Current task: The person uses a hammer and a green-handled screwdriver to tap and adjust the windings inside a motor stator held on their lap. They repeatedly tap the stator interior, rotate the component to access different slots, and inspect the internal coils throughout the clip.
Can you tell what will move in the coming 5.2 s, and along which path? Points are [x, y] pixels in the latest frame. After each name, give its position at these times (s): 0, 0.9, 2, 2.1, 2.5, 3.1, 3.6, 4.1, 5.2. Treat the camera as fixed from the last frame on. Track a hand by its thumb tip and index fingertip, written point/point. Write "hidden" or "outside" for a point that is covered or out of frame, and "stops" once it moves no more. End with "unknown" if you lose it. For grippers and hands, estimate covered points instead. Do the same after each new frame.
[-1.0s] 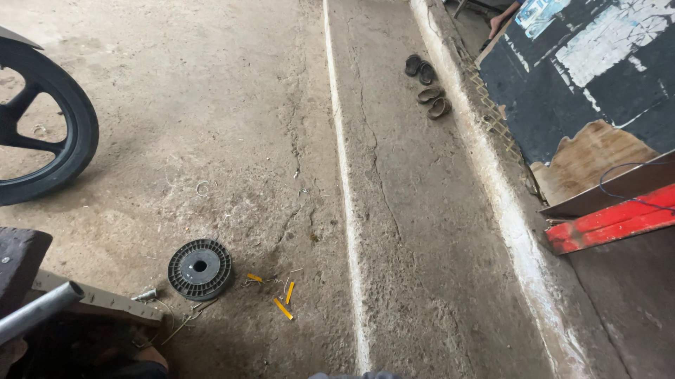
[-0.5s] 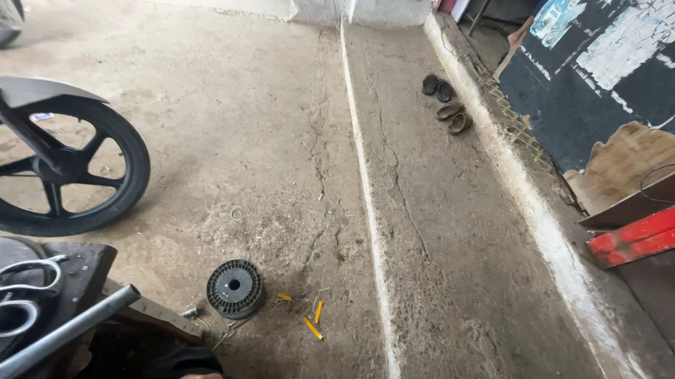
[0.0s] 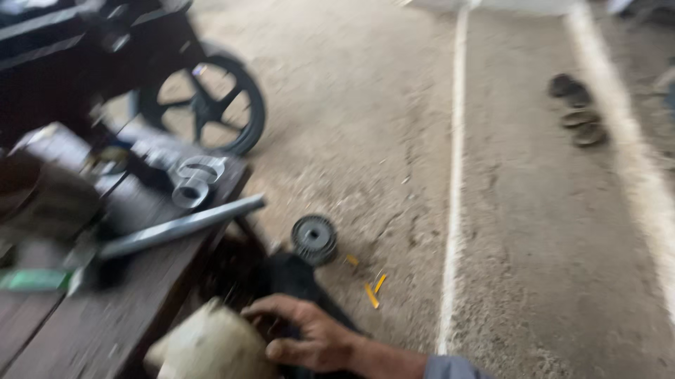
cream motor stator housing: [209, 347] outside outside outside [12, 377] [50, 369] [70, 365] [79, 368] [46, 369]
left hand: [146, 365]/[161, 361] outside outside outside outside outside outside outside outside
right hand: [275, 347]/[254, 311] outside outside/[34, 311] outside/[8, 321] outside [121, 356]/[119, 333] [118, 360]/[114, 333] [115, 363]/[114, 325] [170, 334]/[171, 312]

